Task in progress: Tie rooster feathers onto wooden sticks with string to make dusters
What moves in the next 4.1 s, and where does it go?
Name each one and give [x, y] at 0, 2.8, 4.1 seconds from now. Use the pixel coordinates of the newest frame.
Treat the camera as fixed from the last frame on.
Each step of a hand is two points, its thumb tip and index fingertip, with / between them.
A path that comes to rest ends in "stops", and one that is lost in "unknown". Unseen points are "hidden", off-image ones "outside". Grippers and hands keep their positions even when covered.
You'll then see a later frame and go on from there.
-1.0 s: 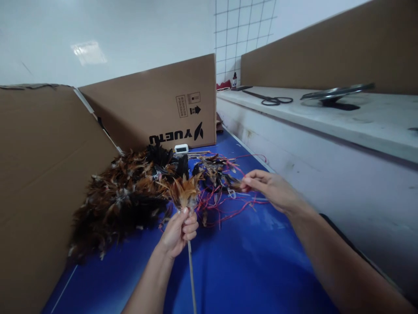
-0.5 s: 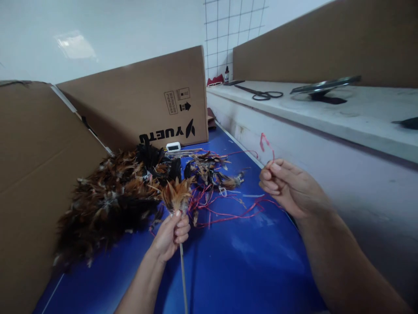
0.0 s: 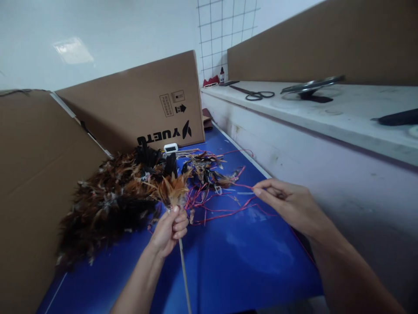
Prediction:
feather bunch on wooden stick: [175, 197] [223, 226] [159, 228]
long red string: [251, 195] [230, 229] [224, 244]
left hand: [179, 207]/[177, 216] [206, 245]/[209, 240] [136, 227]/[138, 229]
right hand: [255, 191]/[254, 193] [244, 213]/[244, 220] [239, 212]/[238, 218]

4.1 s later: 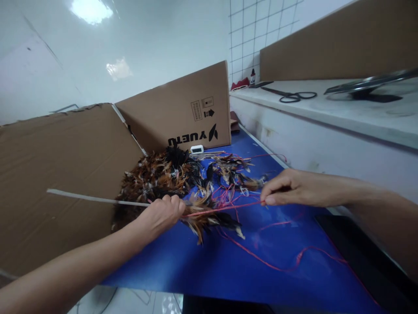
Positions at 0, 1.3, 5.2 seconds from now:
feather bunch on wooden stick: [191, 212] [195, 183] [198, 203]
long red string: [251, 229] [253, 257] [243, 251]
left hand: [174, 207]/[175, 210] [185, 199]/[187, 194] [203, 210]/[196, 214]
right hand: [267, 203]/[266, 210] [217, 236]/[220, 248] [205, 214]/[204, 221]

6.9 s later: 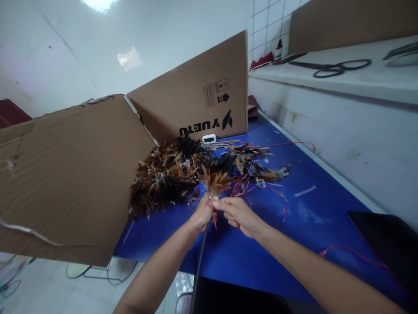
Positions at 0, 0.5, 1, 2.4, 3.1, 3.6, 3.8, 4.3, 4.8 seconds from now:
feather bunch on wooden stick: [215, 188] hidden hidden [215, 189] [242, 218] [219, 195] [214, 193] [213, 193] [224, 198]
long red string: [327, 250] [327, 251] [264, 243] [267, 247] [280, 257] [267, 246] stops
right hand: [215, 205]/[223, 210] [213, 203]/[222, 211] [221, 202]/[226, 209] [228, 204]/[226, 211] [222, 201]/[224, 202] [224, 202]/[221, 201] [224, 212]/[224, 216] [231, 213]/[228, 218] [229, 215]/[229, 223]

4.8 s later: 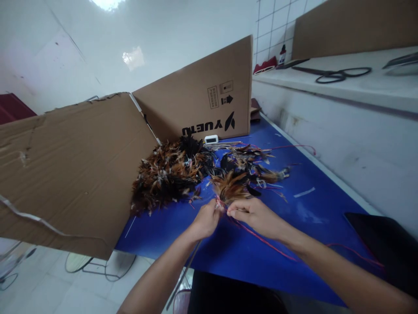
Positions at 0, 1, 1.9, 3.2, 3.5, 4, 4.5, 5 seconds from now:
feather bunch on wooden stick: [225, 195] [231, 202] [225, 195] [233, 199] [235, 199] [235, 200] stops
long red string: [266, 242] [264, 241] [263, 243] [258, 237] stops
left hand: [223, 208]/[222, 212] [225, 210]/[224, 207] [225, 203]/[226, 210] [230, 216]/[232, 215] [230, 216]/[234, 215] [231, 214]/[231, 216] [231, 210]/[230, 213] [234, 212]/[236, 214]
right hand: [231, 212]/[230, 220] [232, 206]/[235, 212] [230, 209]/[228, 217] [233, 214]/[236, 218] [234, 217]/[237, 219] [234, 211]/[235, 217] [234, 215]/[236, 222] [244, 214]/[248, 222]

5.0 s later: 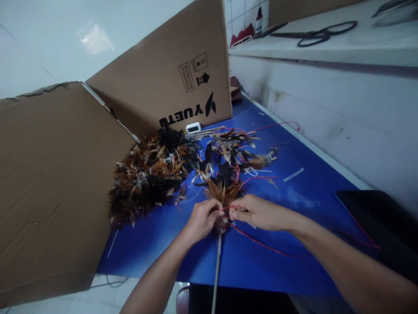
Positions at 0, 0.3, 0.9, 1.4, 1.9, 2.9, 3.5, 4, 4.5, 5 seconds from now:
long red string: [253, 240] [252, 239] [252, 239] [243, 231] [250, 188] [253, 161] [261, 165] [257, 177] stops
left hand: [222, 212]/[224, 213] [221, 212]/[223, 214] [221, 215]/[228, 218] [221, 212]/[221, 215] [213, 207]/[211, 210] [212, 209]/[212, 212] [212, 210]/[214, 213] [214, 210]/[214, 213] [217, 212]/[212, 212] [218, 218]/[215, 217]
right hand: [232, 214]/[238, 223] [233, 217]/[241, 226] [226, 215]/[228, 223] [248, 235]/[247, 227] [264, 185]/[270, 191] [260, 149]/[250, 143] [240, 189]/[236, 195] [222, 209]/[221, 214] [220, 222]/[215, 226] [220, 206]/[215, 206]

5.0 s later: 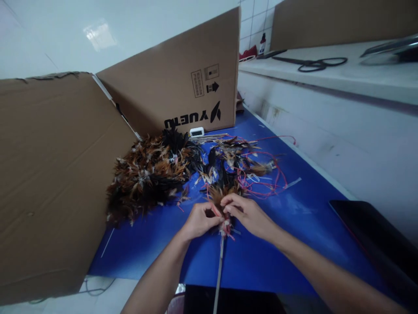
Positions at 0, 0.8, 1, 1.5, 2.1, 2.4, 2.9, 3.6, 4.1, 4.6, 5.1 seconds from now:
left hand: [225, 219]/[221, 218] [224, 231]/[224, 226] [224, 231]/[224, 228] [226, 234]/[226, 231] [223, 230]/[224, 227] [222, 228]/[225, 226] [221, 228]/[224, 225] [220, 226]/[222, 225] [219, 222]/[222, 222] stops
right hand: [228, 207]/[222, 208] [231, 216]/[223, 218] [230, 215]/[223, 218] [232, 210]/[228, 213] [229, 213]/[225, 220] [227, 214]/[224, 219] [229, 211]/[221, 211] [225, 213]/[222, 215] [228, 213]/[224, 213] [228, 212]/[223, 211] [229, 213]/[226, 212]

